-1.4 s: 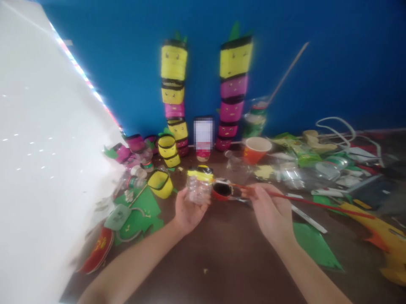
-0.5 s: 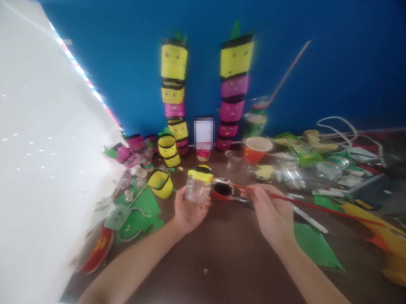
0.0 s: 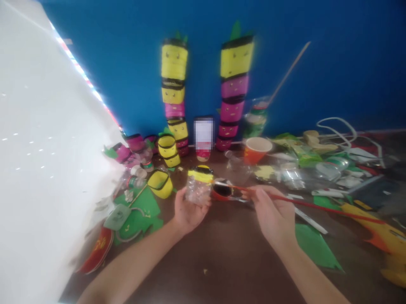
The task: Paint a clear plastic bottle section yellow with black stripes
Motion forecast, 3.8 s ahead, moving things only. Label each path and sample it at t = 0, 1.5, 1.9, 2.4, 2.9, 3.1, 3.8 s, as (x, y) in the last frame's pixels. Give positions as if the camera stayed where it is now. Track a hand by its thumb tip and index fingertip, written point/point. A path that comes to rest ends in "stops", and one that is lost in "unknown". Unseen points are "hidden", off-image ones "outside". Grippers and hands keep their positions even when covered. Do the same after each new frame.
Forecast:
right hand: (255, 190)/(251, 189) (264, 185)/(260, 188) (257, 186)/(252, 189) (257, 184)/(250, 190) (256, 183)/(251, 189) (258, 182)/(253, 190) (267, 183)/(262, 189)

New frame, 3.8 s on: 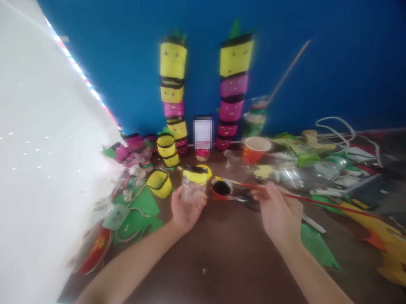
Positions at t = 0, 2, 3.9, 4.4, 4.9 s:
long red paintbrush: (293, 197) hidden (289, 195) (285, 196) (278, 195)
left hand: (183, 185)/(197, 186) (187, 186)/(194, 183) stops

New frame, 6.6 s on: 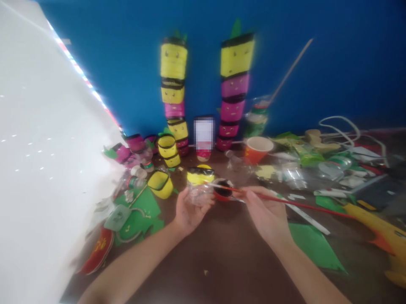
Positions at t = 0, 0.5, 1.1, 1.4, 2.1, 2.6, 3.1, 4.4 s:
long red paintbrush: (279, 200) (286, 199) (287, 200) (286, 201) (286, 203) (290, 199) (283, 198) (293, 193)
right hand: (248, 191)/(246, 189) (250, 189)/(247, 187) (252, 189)/(249, 189) (249, 190)/(247, 189) (247, 191)/(245, 191) (254, 189)/(251, 189) (253, 187)/(247, 190) (262, 181)/(256, 183)

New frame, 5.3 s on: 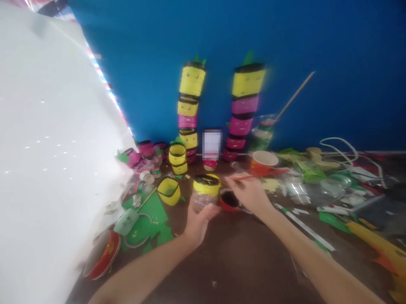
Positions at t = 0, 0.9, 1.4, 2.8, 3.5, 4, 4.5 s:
long red paintbrush: (249, 177) (288, 204) (287, 206) (293, 209) (289, 206) (286, 207) (289, 209)
left hand: (214, 204)/(205, 195) (205, 196)/(212, 196) (204, 196)/(214, 196) (207, 199)/(213, 193) (201, 195)/(212, 193) (201, 195)/(214, 196) (201, 195)/(214, 196)
right hand: (228, 176)/(227, 184) (266, 197)/(262, 197) (265, 198)/(262, 198) (268, 194)/(264, 198) (266, 195)/(262, 198) (261, 198)/(257, 197) (264, 200)/(260, 198)

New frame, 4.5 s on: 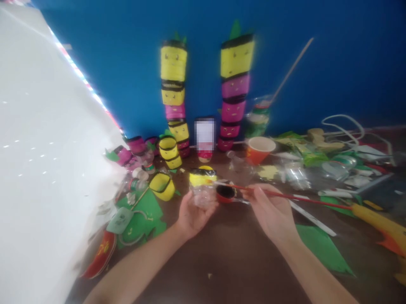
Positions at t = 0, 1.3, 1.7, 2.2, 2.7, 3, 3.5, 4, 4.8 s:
clear plastic bottle section with yellow band and black rim: (204, 187) (200, 187) (200, 188) (201, 187) (201, 188) (198, 186) (198, 186) (197, 190) (189, 182)
long red paintbrush: (282, 196) (291, 195) (290, 194) (283, 197) (284, 198) (288, 196) (281, 198) (263, 177) (242, 153)
left hand: (193, 189)/(206, 188) (189, 187)/(208, 190) (190, 188)/(206, 188) (190, 187)/(206, 187) (189, 187)/(207, 188) (188, 186)/(208, 188) (187, 187)/(206, 186) (184, 188)/(191, 185) (180, 183)/(191, 180)

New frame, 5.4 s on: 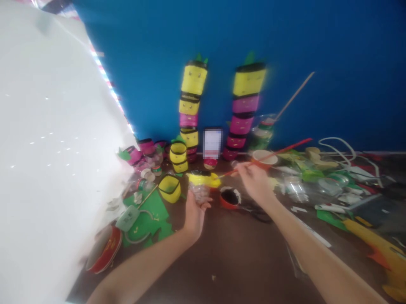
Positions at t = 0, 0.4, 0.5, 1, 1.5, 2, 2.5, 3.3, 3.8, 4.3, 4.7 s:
clear plastic bottle section with yellow band and black rim: (200, 187) (203, 188) (205, 189) (207, 189) (210, 190) (209, 190) (208, 190) (207, 191) (207, 190) (210, 189) (210, 189)
long red paintbrush: (263, 159) (291, 192) (299, 202) (294, 209) (287, 209) (288, 211) (288, 208) (286, 209) (290, 211) (291, 213) (291, 216)
left hand: (191, 187)/(201, 188) (202, 192)/(203, 189) (207, 195)/(204, 190) (198, 189)/(208, 191) (198, 189)/(212, 192) (199, 189)/(209, 189) (196, 189)/(210, 190) (195, 189)/(210, 191) (197, 189)/(208, 189) (201, 191)/(207, 188) (201, 191)/(207, 190)

